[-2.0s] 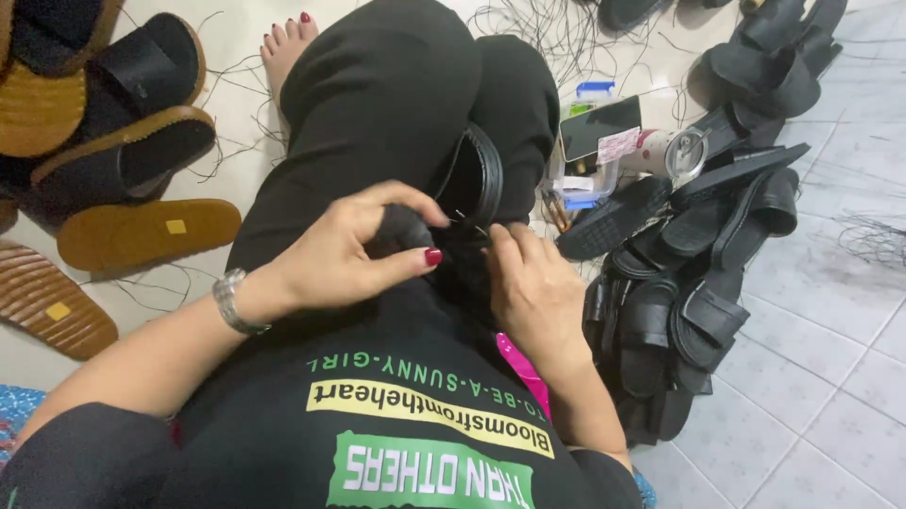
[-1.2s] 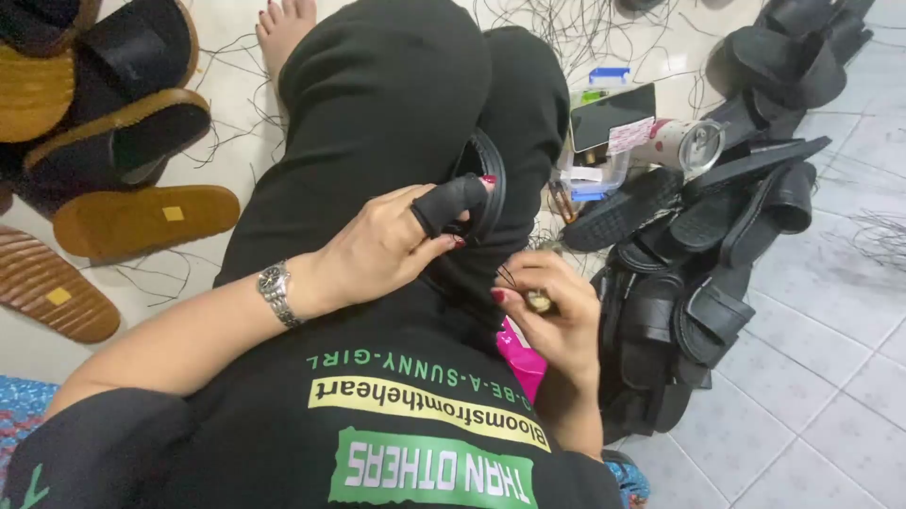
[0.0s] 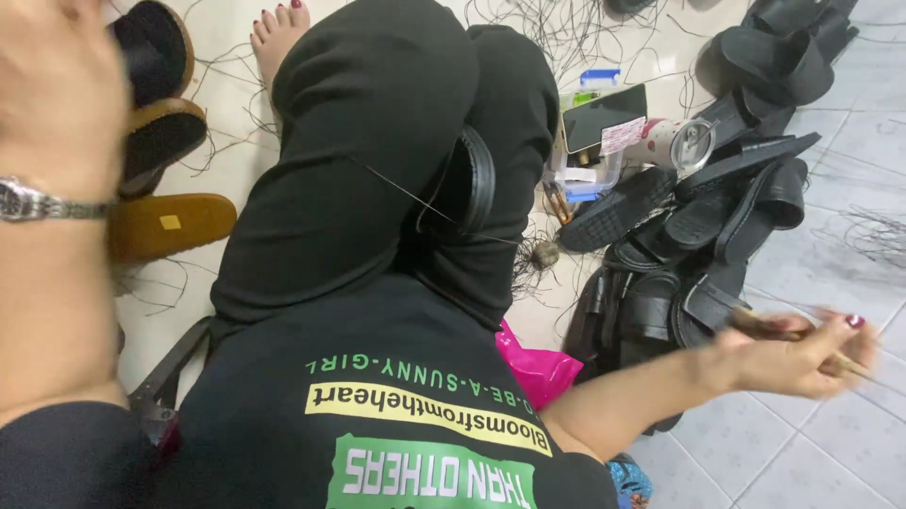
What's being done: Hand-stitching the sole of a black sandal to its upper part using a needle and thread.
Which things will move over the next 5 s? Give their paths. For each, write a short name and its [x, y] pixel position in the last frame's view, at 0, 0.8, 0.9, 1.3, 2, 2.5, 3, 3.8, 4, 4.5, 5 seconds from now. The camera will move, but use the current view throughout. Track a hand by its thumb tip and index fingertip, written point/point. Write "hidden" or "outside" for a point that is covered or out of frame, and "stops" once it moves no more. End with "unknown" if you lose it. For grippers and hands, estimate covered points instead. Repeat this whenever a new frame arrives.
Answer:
black sandal: [467, 184] [467, 184] [467, 184] [467, 184] [478, 204] [485, 208] [481, 208] [468, 193] stops
wooden-handled stitching awl: [772, 327] [513, 276] [488, 332] [516, 247] [526, 259] [512, 256] [500, 254] [475, 258] [482, 249] [513, 278] [536, 304]
black stitching thread: [442, 215] [460, 246] [456, 271] [430, 210] [436, 232] [436, 232] [436, 232] [441, 248] [441, 236] [461, 252] [480, 275]
left hand: outside/[100, 37] [445, 211]/[405, 218] [454, 246]/[406, 241] [113, 48]/[96, 15] [462, 201]/[452, 178] [479, 193]/[462, 176] [469, 203]/[455, 178] [437, 265]/[403, 246] [412, 273]/[414, 259] [433, 261]/[443, 239] [446, 244]/[454, 210]
right hand: [806, 321]/[816, 321] [474, 262]/[473, 261] [458, 322]/[445, 309] [518, 265]/[499, 227] [522, 268]/[494, 230] [515, 280]/[493, 235] [509, 273]/[499, 237] [479, 278]/[484, 248] [479, 264]/[486, 239] [527, 307]/[504, 267] [487, 306]/[497, 294]

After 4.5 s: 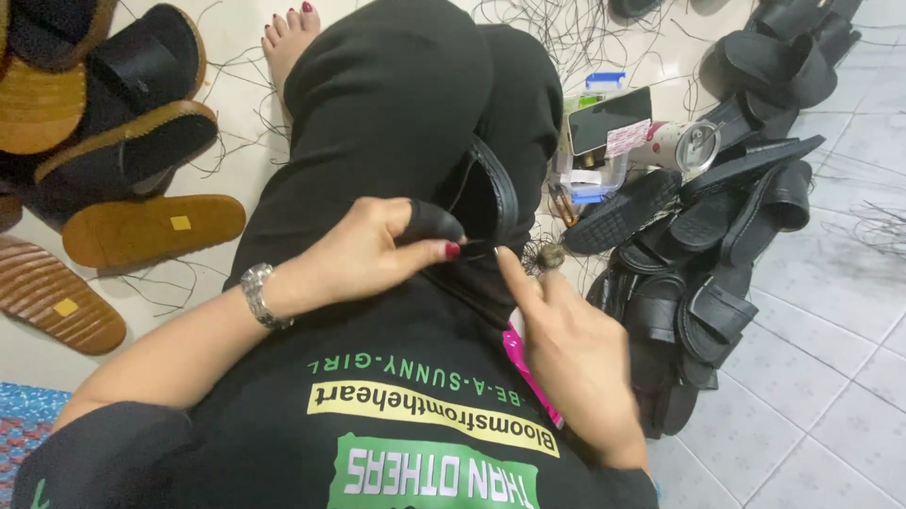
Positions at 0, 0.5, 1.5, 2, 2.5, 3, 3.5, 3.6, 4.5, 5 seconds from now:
black sandal: [486, 192] [483, 192] [487, 186] [487, 186] [487, 186] [487, 186] [487, 186] [494, 203] stops
wooden-handled stitching awl: [524, 274] [546, 301] [507, 297] [775, 323] [522, 258] [526, 257] [531, 257] [534, 263] [513, 254] [492, 241]
black stitching thread: [473, 247] [491, 271] [452, 266] [441, 205] [470, 234] [444, 199] [456, 220] stops
left hand: [446, 255]/[456, 233] [460, 238]/[468, 205] [438, 281]/[403, 270] [228, 104]/[223, 83] [465, 200]/[416, 216] [375, 127]/[325, 154] [443, 178]/[441, 138] [474, 191]/[469, 174] [484, 204]/[465, 171] [482, 198]/[460, 168]
right hand: [537, 304]/[515, 263] [497, 302]/[507, 290] [483, 279]/[471, 256] [763, 283]/[810, 285] [482, 236]/[483, 246] [527, 339]/[493, 314] [528, 263]/[505, 226] [538, 272]/[508, 225] [518, 274]/[514, 232] [497, 260]/[496, 226]

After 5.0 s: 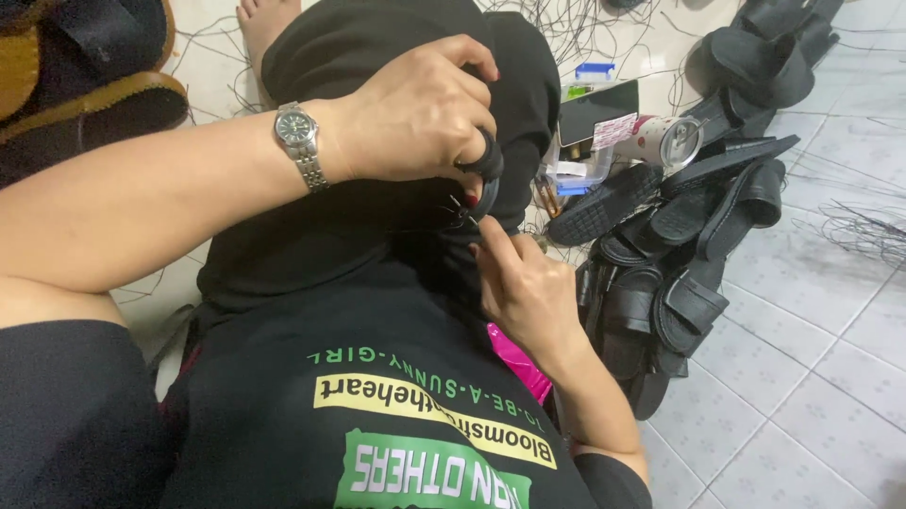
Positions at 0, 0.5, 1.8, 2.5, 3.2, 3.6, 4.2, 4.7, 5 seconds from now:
black sandal: [483, 189] [472, 173] [474, 175] [471, 168] [471, 168] [471, 168] [471, 168] [476, 181] [476, 185]
wooden-handled stitching awl: [481, 229] [486, 237] [525, 294] [760, 319] [506, 228] [515, 259] [517, 278] [516, 265] [512, 266]
black stitching thread: [450, 212] [456, 234] [481, 257] [423, 197] [461, 220] [456, 227] [389, 193] [447, 232] [448, 241]
left hand: [471, 184]/[447, 152] [418, 264]/[416, 249] [454, 237]/[455, 199] outside [443, 236]/[400, 235] [447, 195]/[410, 210] [143, 115]/[118, 131] [455, 241]/[433, 201] [461, 233]/[440, 204]
right hand: [486, 248]/[485, 213] [491, 256]/[496, 227] [491, 291]/[499, 298] [748, 299]/[777, 303] [473, 202]/[495, 157] [472, 240]/[472, 248] [506, 311]/[488, 269] [515, 279]/[487, 231] [509, 287]/[489, 228]

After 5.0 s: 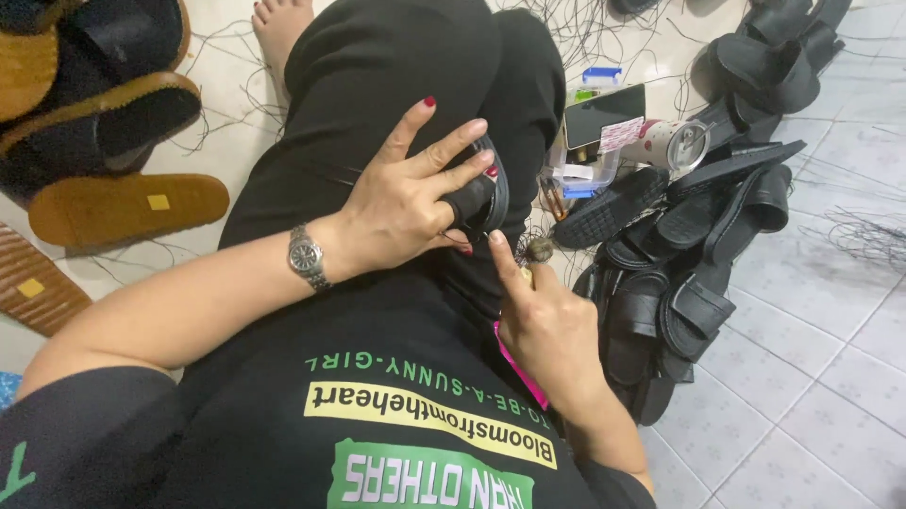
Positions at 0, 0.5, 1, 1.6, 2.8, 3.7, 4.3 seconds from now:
black sandal: [490, 189] [493, 192] [481, 190] [478, 166] [478, 176] stops
wooden-handled stitching awl: [521, 271] [509, 256] [487, 247] [488, 240] [535, 312] [490, 303] [575, 197]
black stitching thread: [462, 243] [465, 245] [452, 245] [405, 193] [478, 279] [440, 272] [452, 222]
left hand: [472, 237]/[452, 209] [467, 242]/[440, 218] [462, 241]/[453, 202] [431, 268]/[407, 260] [455, 242]/[468, 202] [426, 285]/[451, 234] [431, 216]/[408, 186]
right hand: [517, 292]/[500, 233] [513, 278]/[505, 245] [502, 263]/[490, 234] [493, 264]/[496, 236] [484, 308]/[495, 302] [465, 286]/[458, 267] [562, 202]/[590, 153]

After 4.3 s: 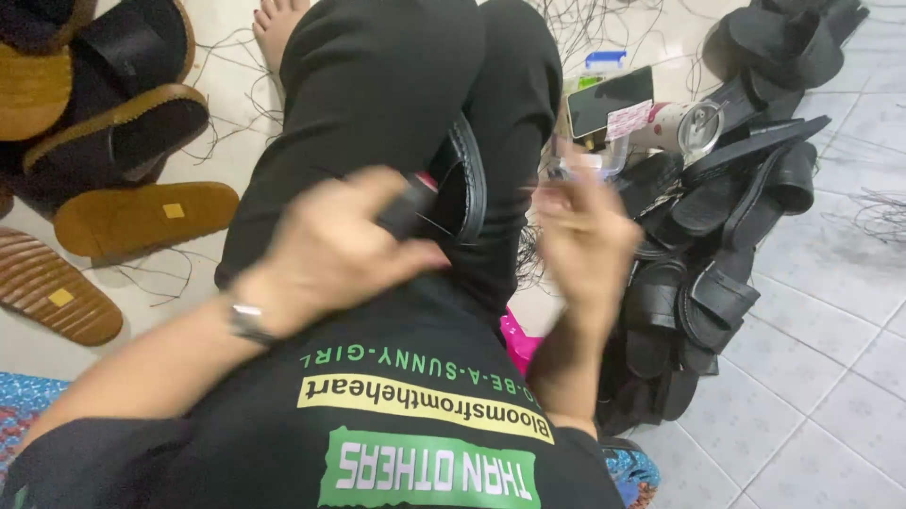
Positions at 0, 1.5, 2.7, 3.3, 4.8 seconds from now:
wooden-handled stitching awl: [562, 195] [506, 273] [500, 263] [483, 265] [537, 330]
black stitching thread: [439, 229] [401, 230] [461, 252] [449, 257] [482, 285]
left hand: [416, 225]/[391, 197] [125, 81]/[83, 90] [458, 245]/[433, 219] [452, 248]/[427, 237] [447, 263]/[463, 231]
right hand: [550, 201]/[572, 150] [510, 292]/[490, 252] [508, 284]/[482, 246] [496, 288]/[479, 259] [503, 328]/[506, 303]

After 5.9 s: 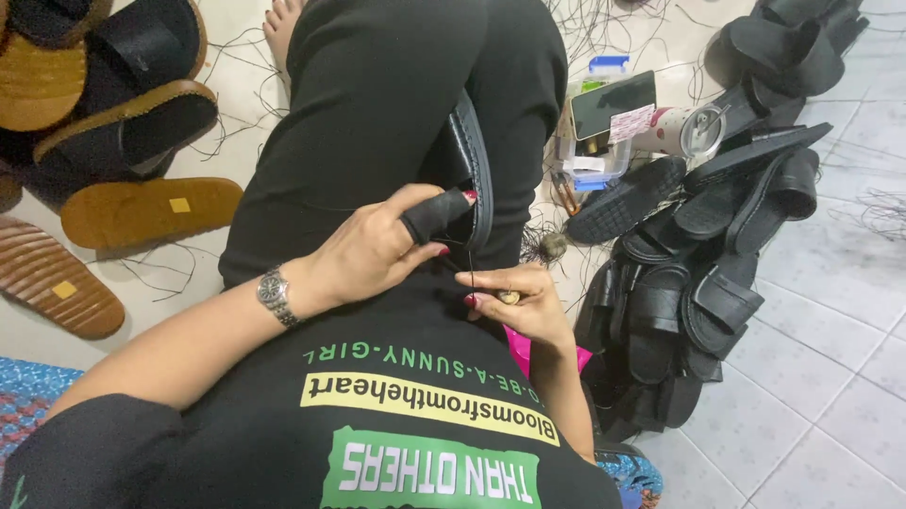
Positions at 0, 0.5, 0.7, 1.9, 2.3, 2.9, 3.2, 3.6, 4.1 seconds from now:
black sandal: [469, 170] [467, 157] [467, 157] [467, 157] [467, 157] [461, 143] [455, 146] [453, 137] [470, 145]
wooden-handled stitching awl: [505, 296] [699, 297] [762, 297] [494, 267] [503, 262] [506, 270] [482, 257] [473, 251] [473, 246]
black stitching thread: [470, 271] [394, 194] [415, 221] [448, 238] [408, 210] [459, 239] [451, 245] stops
left hand: [438, 249]/[418, 244] [292, 139]/[258, 109] [114, 79]/[84, 72] [436, 189]/[425, 206] [127, 51]/[98, 72] [453, 226]/[453, 196] [446, 230]/[448, 197] [451, 227]/[432, 211] [444, 241]/[439, 205]
right hand: [471, 301]/[463, 278] [667, 285]/[664, 291] [751, 271]/[813, 271] [454, 253]/[454, 258] [503, 277]/[489, 236] [497, 280]/[484, 231] [489, 275]/[478, 236] [485, 266]/[474, 235] [479, 264]/[470, 233]

